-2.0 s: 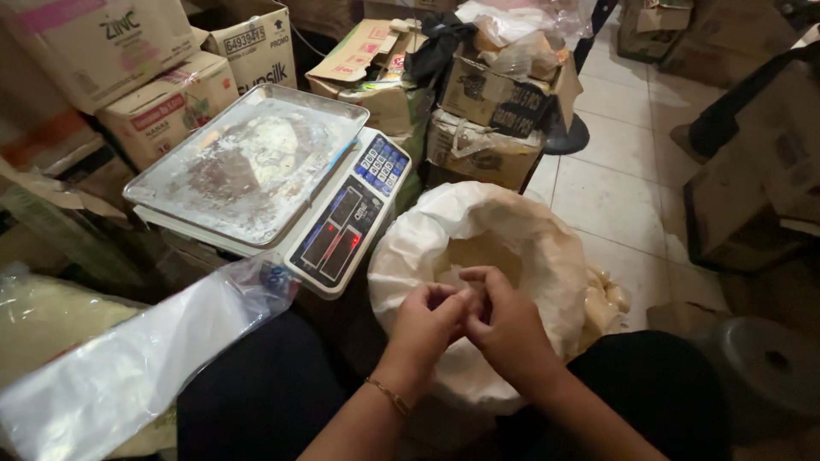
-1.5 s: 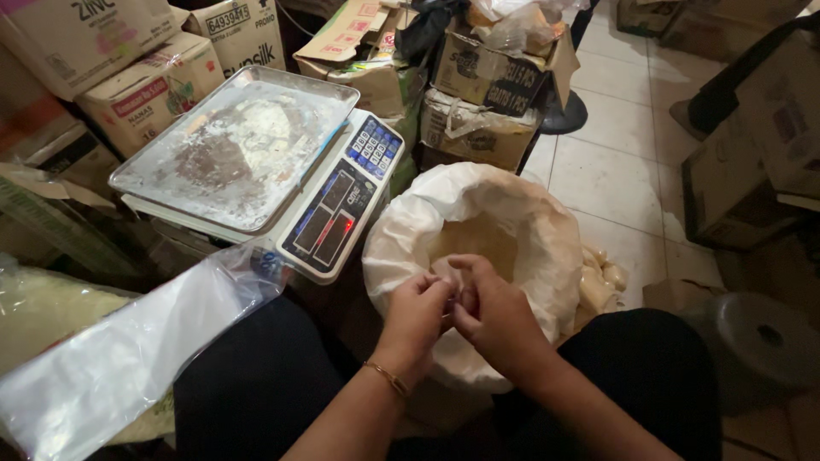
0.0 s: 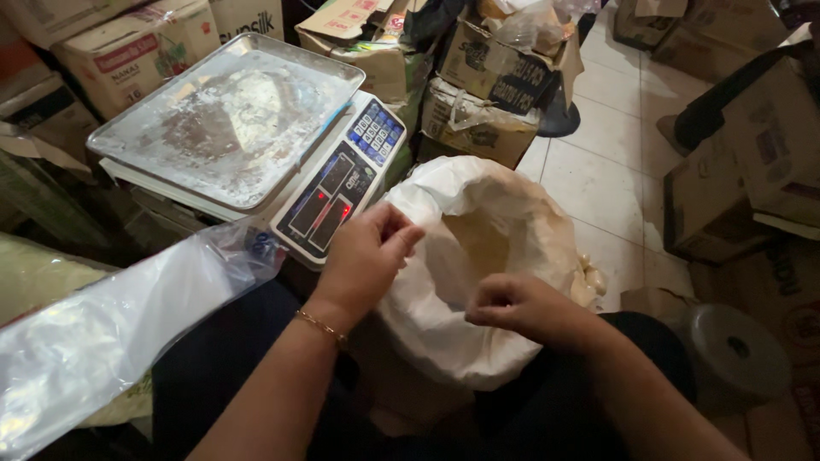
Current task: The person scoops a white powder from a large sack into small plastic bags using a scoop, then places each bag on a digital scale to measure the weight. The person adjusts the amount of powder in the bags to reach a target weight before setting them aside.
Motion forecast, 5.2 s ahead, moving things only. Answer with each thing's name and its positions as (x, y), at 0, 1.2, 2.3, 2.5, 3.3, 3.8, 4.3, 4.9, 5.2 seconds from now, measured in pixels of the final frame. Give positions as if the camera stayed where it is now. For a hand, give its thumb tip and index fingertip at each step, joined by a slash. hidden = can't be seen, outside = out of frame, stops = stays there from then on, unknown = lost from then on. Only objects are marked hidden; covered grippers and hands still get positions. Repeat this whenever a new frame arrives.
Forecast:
small clear plastic bag: (442, 269) (513, 220) (464, 280) (462, 282) (465, 283) (426, 281) (410, 290) (419, 279) (417, 264)
left hand: (420, 229)/(410, 235) (451, 221)/(452, 233) (457, 242)/(455, 256) (464, 242)/(459, 258) (449, 263)/(466, 262) (394, 267)/(415, 266) (381, 277)/(402, 275) (392, 271)/(410, 269) (390, 261)/(408, 257)
right hand: (476, 317)/(480, 316) (569, 204)/(574, 218) (467, 257)/(472, 252) (466, 262)/(469, 254) (470, 267)/(470, 276) (514, 190)/(536, 139) (445, 274)/(449, 269) (466, 244)/(470, 245) (458, 265)/(460, 269)

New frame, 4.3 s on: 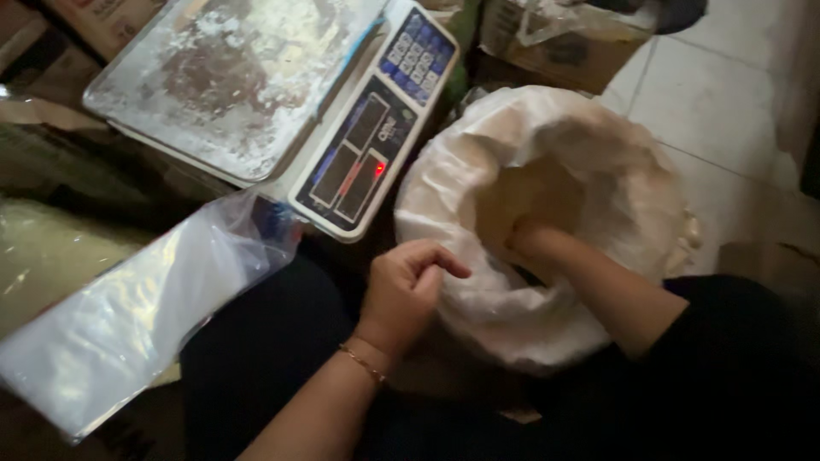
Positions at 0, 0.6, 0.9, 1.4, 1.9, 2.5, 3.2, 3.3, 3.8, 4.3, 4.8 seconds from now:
small clear plastic bag: (470, 289) (482, 273) (480, 254) (484, 246) (472, 240) (466, 246) (465, 243) (471, 238) (538, 231) (569, 257) (563, 263)
clear plastic scoop: hidden hidden hidden hidden hidden hidden (507, 208) (517, 205) (657, 208) (681, 231) (684, 212)
left hand: (434, 270)/(460, 270) (447, 259)/(470, 258) (445, 245)/(469, 242) (445, 236)/(469, 232) (437, 232)/(460, 227) (436, 232)/(459, 226) (436, 239)/(463, 222) (441, 237)/(464, 218) (516, 224)/(519, 206) (571, 222)/(577, 192) (583, 217)/(577, 192)
right hand: (509, 231)/(514, 224) (538, 195)/(543, 193) (526, 220)/(527, 223) (508, 189)/(508, 187) (527, 182)/(530, 181) (484, 193)/(483, 194) (509, 225)/(506, 225) (531, 228)/(526, 227) (714, 262)/(710, 202) (719, 279)/(746, 207) (733, 237)/(746, 155)

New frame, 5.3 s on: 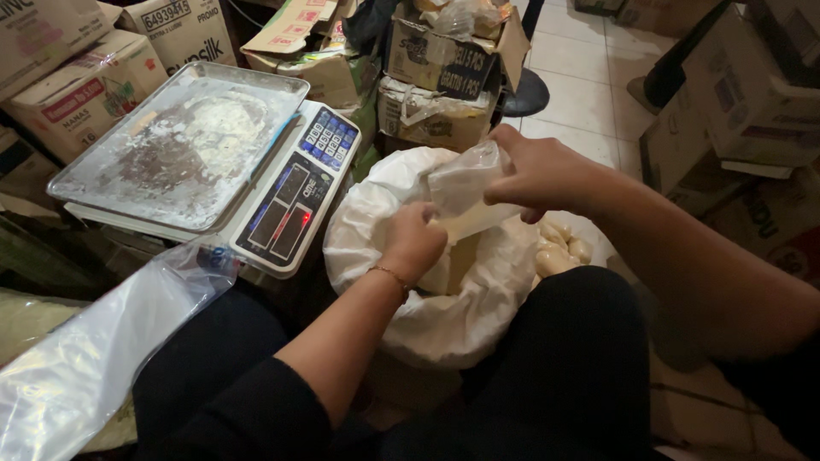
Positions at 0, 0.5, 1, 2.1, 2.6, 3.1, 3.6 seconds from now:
small clear plastic bag: (442, 262) (430, 249) (427, 245) (483, 265) (486, 271) (478, 262) (443, 209)
clear plastic scoop: (471, 190) (453, 198) hidden hidden hidden hidden hidden
left hand: (438, 226)/(437, 209) (422, 223)/(421, 205) (410, 201)/(407, 183) (471, 216)/(486, 228) (475, 222)/(492, 233) (486, 276)/(499, 248) (444, 248)/(435, 207)
right hand: (488, 198)/(497, 142) (470, 226)/(466, 163) (441, 219)/(445, 213) (465, 194)/(462, 198) (470, 198)/(469, 203) (502, 186)/(501, 190) (527, 162)/(515, 157)

